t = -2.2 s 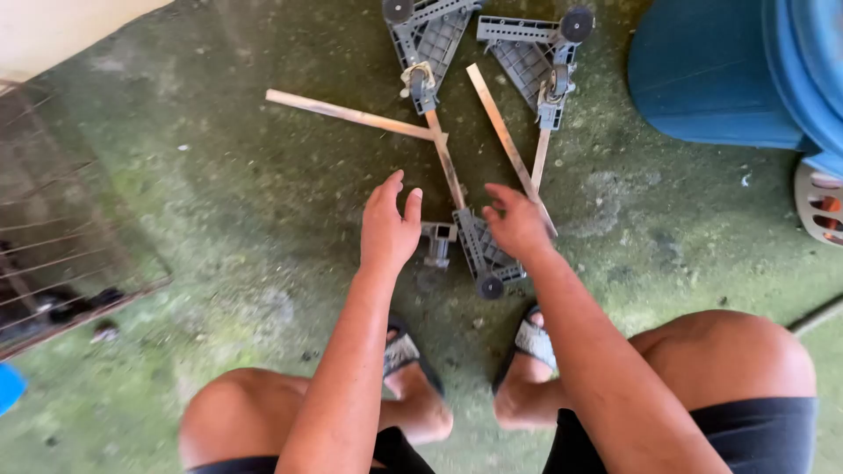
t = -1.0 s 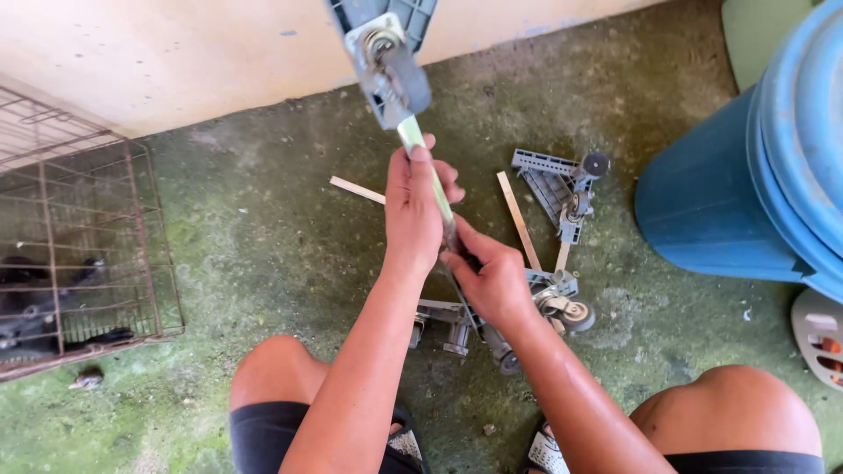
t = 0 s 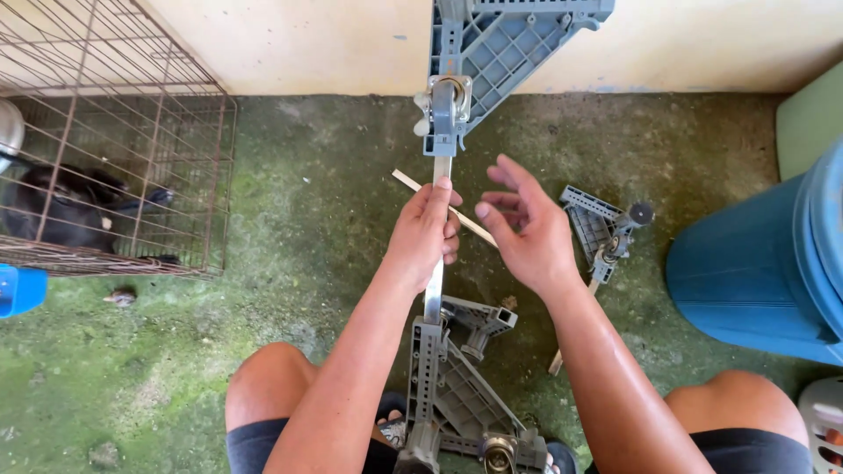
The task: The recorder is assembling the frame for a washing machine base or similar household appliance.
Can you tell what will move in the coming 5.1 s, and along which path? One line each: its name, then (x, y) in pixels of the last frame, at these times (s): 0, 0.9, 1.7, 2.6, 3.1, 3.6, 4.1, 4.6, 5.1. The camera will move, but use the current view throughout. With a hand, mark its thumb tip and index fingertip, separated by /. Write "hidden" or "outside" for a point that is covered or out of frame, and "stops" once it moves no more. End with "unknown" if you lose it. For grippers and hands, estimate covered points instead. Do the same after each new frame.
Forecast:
metal bar with a grey caster bracket at each end: (437, 237) (435, 236) (399, 266) (419, 269) (422, 268) (391, 266) (406, 270) stops
metal bar with one grey caster bracket: (598, 276) (598, 276) (598, 276) (598, 276) (588, 285) (569, 242) (547, 248) (585, 220) (694, 167)
grey triangular corner bracket with caster: (477, 320) (477, 320) (477, 320) (477, 320) (477, 320) (477, 320) (473, 332) (495, 350) (538, 362)
loose square metal bar: (570, 258) (570, 258) (548, 281) (520, 268) (545, 261) stops
left hand: (440, 182)/(456, 207) (442, 185)/(457, 209) (381, 251)/(388, 273) (406, 256)/(410, 279) (407, 256)/(410, 280) (379, 258)/(363, 253) (454, 308)/(415, 326) (495, 335)/(498, 312) (559, 353)/(568, 324)
right hand: (482, 211)/(503, 158) (488, 254)/(491, 222) (545, 302)/(564, 286) (525, 298)/(533, 281) (563, 318)/(578, 311) (553, 284)/(556, 268) (533, 291)/(534, 274) (563, 269)/(566, 249) (646, 209)/(657, 191)

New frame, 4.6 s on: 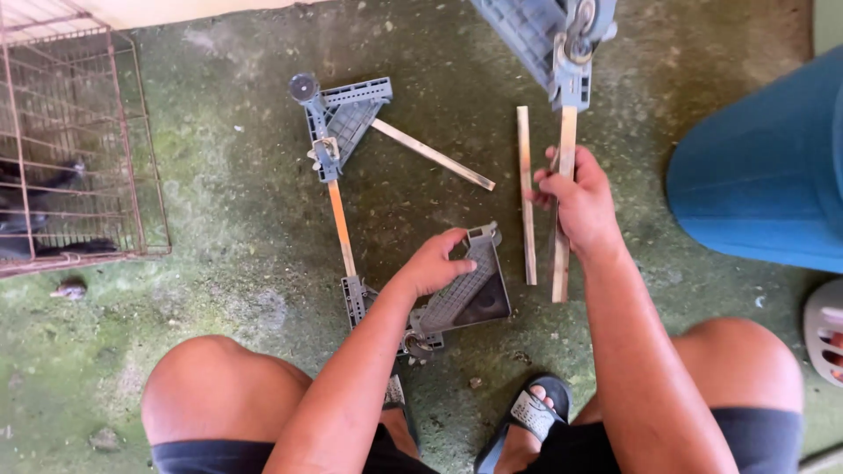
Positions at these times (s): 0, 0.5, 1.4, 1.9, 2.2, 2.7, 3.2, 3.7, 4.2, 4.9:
metal bar with one grey caster bracket: (569, 116) outside (717, 6) outside outside outside outside outside outside outside
grey triangular corner bracket with caster: (472, 287) (514, 310) (502, 299) (516, 299) (515, 312) (512, 308) (500, 292) (496, 293) (489, 286) (470, 313)
left hand: (474, 266)/(476, 239) (541, 289)/(552, 251) (527, 271)/(540, 247) (545, 211)/(532, 224) (460, 149)/(483, 205) (439, 146)/(459, 202) (446, 138)/(474, 161) (466, 148)/(476, 179) (474, 147)/(460, 103) (440, 117)/(431, 135)
right hand: (546, 181)/(549, 156) (650, 90)/(667, 58) (605, 104)/(622, 69) (578, 102)/(604, 47) (532, 166)/(535, 94) (486, 287)/(495, 148) (476, 261)/(487, 158) (479, 269)/(493, 211) (468, 258)/(494, 203) (464, 293)/(466, 246)

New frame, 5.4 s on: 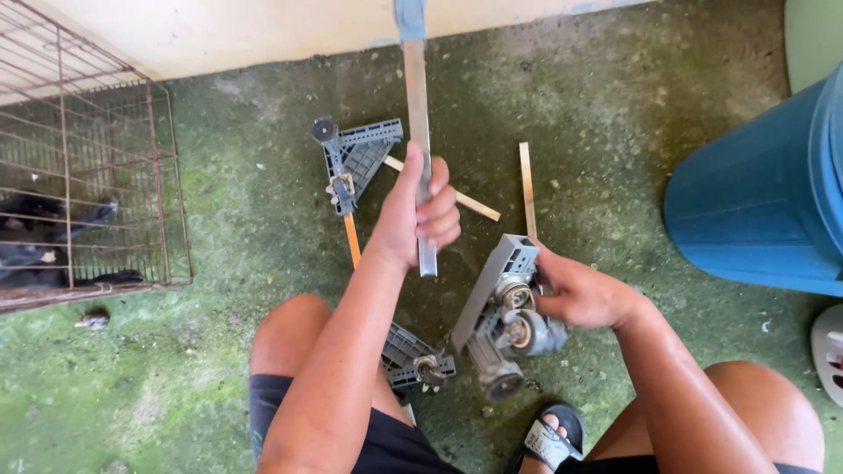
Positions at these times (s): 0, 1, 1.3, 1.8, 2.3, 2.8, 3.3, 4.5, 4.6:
metal bar with one grey caster bracket: (415, 63) (474, 96) (444, 85) (438, 83) (400, 69) (398, 78) (384, 93) (409, 77) (415, 75)
grey triangular corner bracket with caster: (507, 313) (532, 328) (529, 321) (511, 314) (502, 314) (526, 329) (517, 328) (530, 329) (535, 321)
left hand: (407, 146)/(430, 192) (480, 182)/(467, 223) (467, 165)/(455, 209) (468, 158)/(467, 198) (443, 142)/(455, 184) (438, 144)/(449, 185) (430, 148)/(447, 187) (441, 143)/(448, 187) (455, 147)/(448, 190)
right hand: (531, 298)/(505, 248) (525, 316)/(499, 276) (514, 316)/(502, 273) (497, 300)/(493, 244) (489, 291)/(509, 243) (503, 310)/(487, 252) (495, 287)/(522, 249) (507, 258)/(491, 287) (512, 258)/(488, 279)

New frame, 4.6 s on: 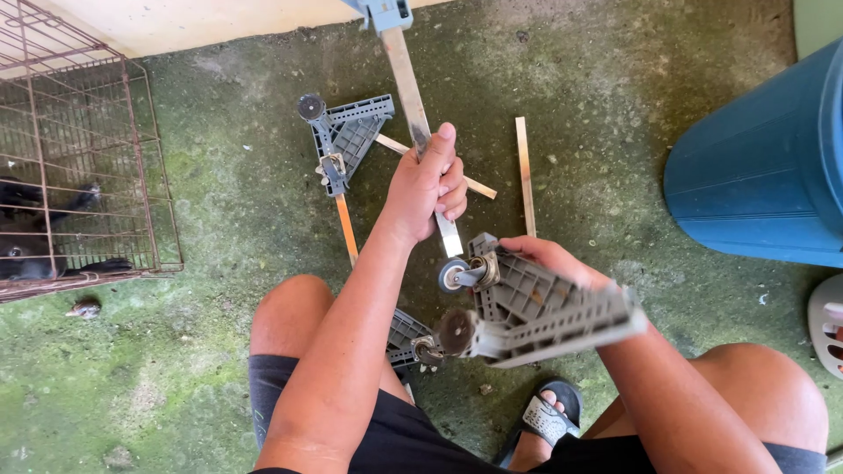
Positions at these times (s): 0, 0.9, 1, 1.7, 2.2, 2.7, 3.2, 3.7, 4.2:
metal bar with one grey caster bracket: (395, 47) (450, 69) (443, 70) (332, 54) (333, 58) (350, 58) (416, 70) (387, 72) (418, 83)
grey triangular corner bracket with caster: (529, 305) (522, 268) (520, 255) (509, 300) (509, 309) (493, 314) (503, 326) (502, 328) (499, 316)
left hand: (442, 127)/(436, 172) (522, 197)/(477, 197) (514, 189)/(469, 192) (395, 107)/(406, 156) (409, 112)/(416, 158) (429, 119)/(434, 151) (485, 144)/(478, 186) (460, 133)/(464, 166) (485, 145)/(481, 188)
right hand: (506, 241)/(482, 263) (517, 219)/(492, 224) (522, 225)/(497, 236) (517, 270)/(500, 262) (511, 282)/(496, 272) (495, 288)/(489, 273) (477, 262)/(496, 272) (468, 277)/(505, 256) (468, 273)/(504, 226)

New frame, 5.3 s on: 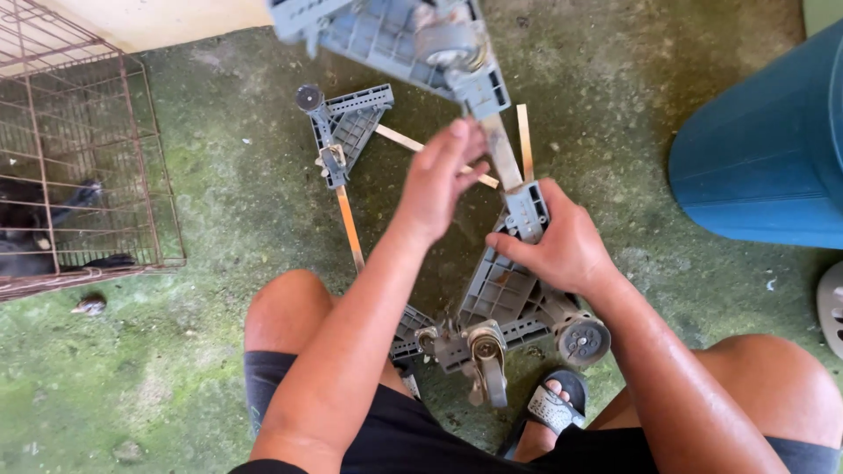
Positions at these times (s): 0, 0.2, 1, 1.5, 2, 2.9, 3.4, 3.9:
metal bar with one grey caster bracket: (490, 118) hidden (544, 109) (542, 128) (555, 127) (526, 136) (513, 145) (492, 158)
grey triangular corner bracket with caster: (516, 298) (511, 305) (522, 288) (520, 293) (515, 286) (512, 288) (498, 291) (496, 302)
left hand: (460, 126)/(485, 125) (438, 118)/(447, 123) (486, 144)/(503, 137) (511, 163)/(515, 155) (528, 188)/(523, 149) (526, 193)/(519, 157) (528, 197)/(519, 169) (522, 183)/(514, 170)
right hand: (492, 242)/(522, 204) (483, 259)/(509, 217) (498, 240)/(530, 204) (502, 240)/(528, 213) (501, 227)/(527, 206) (508, 228)/(540, 179) (504, 225)/(539, 193) (493, 242)/(525, 189)

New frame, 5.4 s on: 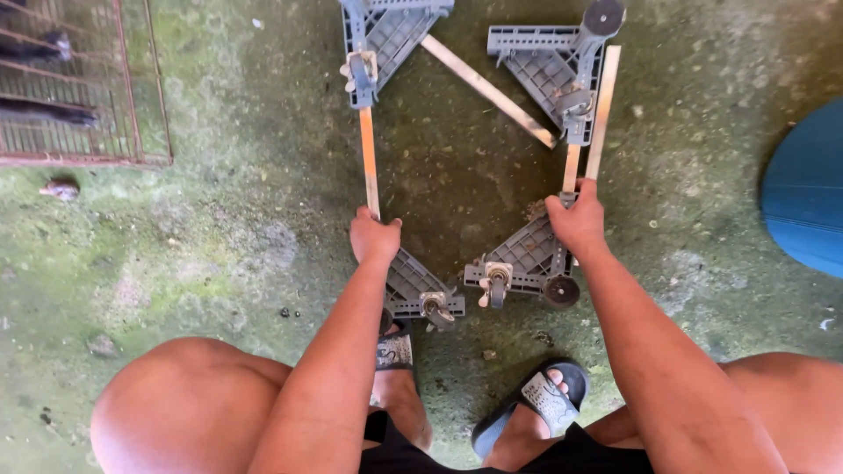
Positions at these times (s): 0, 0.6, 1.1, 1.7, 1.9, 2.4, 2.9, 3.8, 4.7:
metal bar with a grey caster bracket at each end: (370, 169) (391, 122) outside (751, 182) (796, 172) outside (783, 182) (720, 39) outside
metal bar with one grey caster bracket: (574, 145) (746, 154) stops
grey triangular corner bracket with caster: (532, 259) (555, 252) (555, 252) (555, 252) (555, 252) (555, 252) (555, 252) (555, 252) hidden
left hand: (398, 221)/(376, 218) (409, 195)/(390, 178) (514, 100)/(483, 127) (635, 245)/(591, 264) (645, 252)/(599, 266) (677, 246)/(627, 260) (641, 187)/(628, 241) (655, 71)/(657, 117) (652, 47)/(659, 54)
right hand: (552, 200)/(575, 186) (537, 152)/(560, 123) (581, 159)/(594, 88) outside outside outside outside (653, 191)/(693, 125) (611, 211)/(643, 208)

